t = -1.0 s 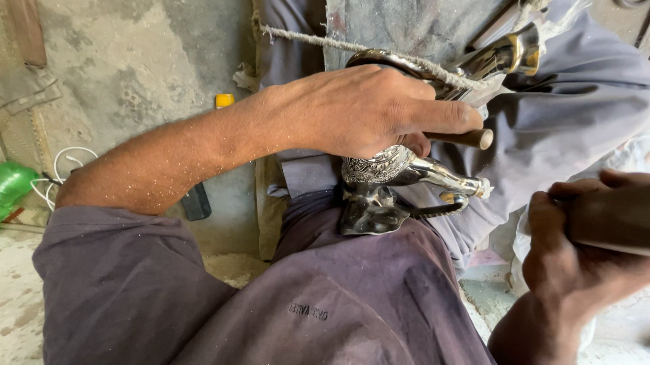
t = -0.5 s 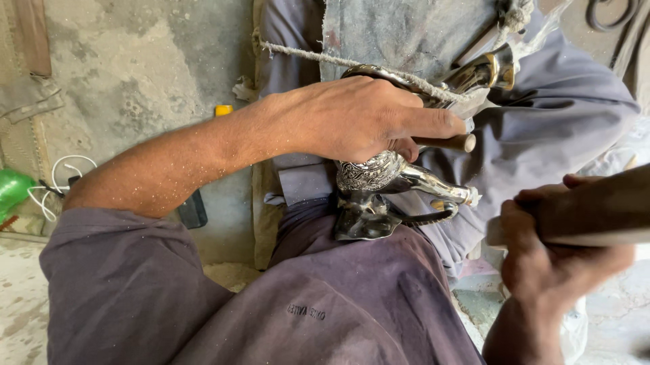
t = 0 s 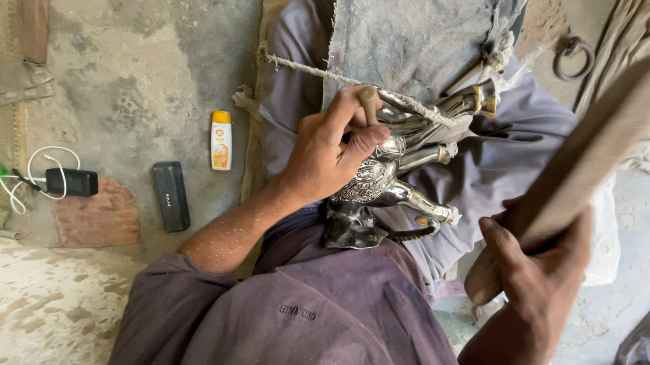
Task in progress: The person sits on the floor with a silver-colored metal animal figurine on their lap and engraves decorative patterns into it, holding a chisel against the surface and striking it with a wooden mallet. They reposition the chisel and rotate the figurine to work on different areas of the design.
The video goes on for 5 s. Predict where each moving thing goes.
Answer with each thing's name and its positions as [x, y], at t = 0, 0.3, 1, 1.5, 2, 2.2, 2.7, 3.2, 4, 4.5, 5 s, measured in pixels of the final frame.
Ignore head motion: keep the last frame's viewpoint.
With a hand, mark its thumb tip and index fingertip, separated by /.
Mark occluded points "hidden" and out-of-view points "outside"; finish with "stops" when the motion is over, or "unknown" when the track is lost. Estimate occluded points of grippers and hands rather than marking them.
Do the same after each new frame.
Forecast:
metal chisel: [370, 109] [367, 123] [387, 116] [403, 110] [424, 135] [432, 145] [386, 133] [393, 137] [404, 142] [438, 172] [436, 178]
wooden mallet stick: [569, 177] [565, 110] [432, 140] [552, 111] [531, 132] [563, 168] [568, 199] [409, 176] [553, 198] [503, 202] [516, 218]
silver metal animal figurine: [386, 165] [386, 165] [386, 165] [386, 165] [386, 165] [386, 165] [386, 165] [403, 124] [412, 180] [413, 191] [413, 191]
left hand: [386, 134]/[376, 104] [382, 141]/[371, 111] [384, 151]/[380, 133] [400, 141]/[415, 99] [409, 157]/[440, 123] [408, 152]/[446, 130] [396, 154]/[398, 129] [375, 163]/[378, 153] [403, 165]/[425, 129] [410, 166]/[466, 155] [411, 174]/[453, 164]
right hand: [489, 219]/[541, 193] [521, 194]/[614, 140] [537, 175]/[533, 132] [557, 189]/[580, 169] [527, 190]/[566, 171] [515, 209]/[548, 185] [515, 216]/[554, 198] [511, 187]/[528, 161] [495, 222]/[518, 226] [515, 220]/[554, 216] [512, 222]/[536, 215]

